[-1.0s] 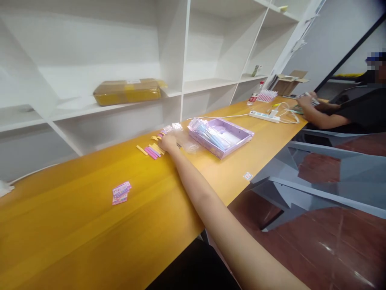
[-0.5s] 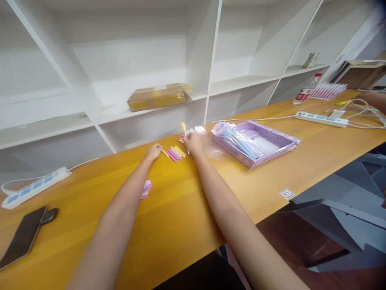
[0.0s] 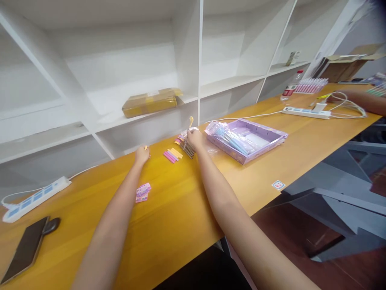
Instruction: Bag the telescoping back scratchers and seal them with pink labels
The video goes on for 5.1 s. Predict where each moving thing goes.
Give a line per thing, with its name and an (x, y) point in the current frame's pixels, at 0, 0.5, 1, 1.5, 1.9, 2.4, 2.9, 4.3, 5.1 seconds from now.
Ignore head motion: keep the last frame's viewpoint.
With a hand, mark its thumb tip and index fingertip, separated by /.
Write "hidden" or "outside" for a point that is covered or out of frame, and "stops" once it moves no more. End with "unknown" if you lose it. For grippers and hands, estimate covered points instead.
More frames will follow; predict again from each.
metal back scratcher with yellow claw: (188, 133) (169, 116) (137, 139) (135, 144) (136, 146) (135, 144) (128, 146) (136, 135) (140, 144)
yellow handle sleeve: (146, 148) (100, 159) (101, 167) (107, 165) (104, 166) (104, 166) (104, 164) (75, 156) (83, 167)
left hand: (148, 149)/(150, 149) (105, 156)/(89, 170) (99, 172)/(86, 181) (95, 175)/(90, 181) (92, 176)/(87, 182) (93, 177)/(87, 182) (94, 174)/(93, 180) (76, 157)/(73, 166) (78, 158)/(78, 174)
right hand: (187, 131)/(187, 136) (160, 104)/(161, 121) (125, 135)/(126, 146) (126, 139)/(125, 150) (123, 146)/(123, 154) (122, 140)/(125, 150) (116, 144)/(117, 155) (147, 116)/(157, 127) (142, 119)/(165, 136)

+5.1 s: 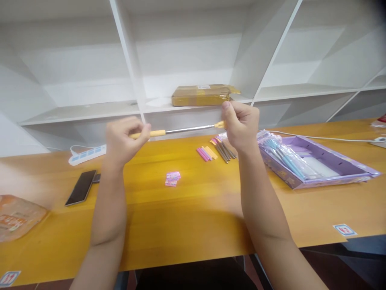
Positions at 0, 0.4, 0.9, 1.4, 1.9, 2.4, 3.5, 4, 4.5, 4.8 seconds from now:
metal back scratcher with yellow claw: (206, 126) (210, 122) (206, 126) (205, 128) (203, 131) (200, 132) (190, 128) (195, 123) (209, 118) (205, 115)
yellow handle sleeve: (148, 135) (150, 130) (146, 134) (150, 135) (156, 138) (155, 135) (156, 132) (156, 133) (119, 132) (110, 128)
left hand: (149, 125)/(143, 139) (160, 131)/(146, 134) (159, 134)/(135, 145) (163, 136)/(138, 146) (170, 136)/(142, 147) (168, 135)/(144, 143) (152, 134)/(154, 139) (152, 136)/(153, 141) (118, 137)/(119, 138) (112, 134)/(103, 138)
right hand: (226, 101)/(230, 125) (232, 95)/(231, 121) (224, 99)/(226, 123) (217, 104)/(223, 126) (212, 106)/(212, 127) (204, 110)/(208, 130) (193, 128)/(196, 131) (206, 117)/(206, 124) (262, 110)/(266, 113) (260, 108)/(264, 109)

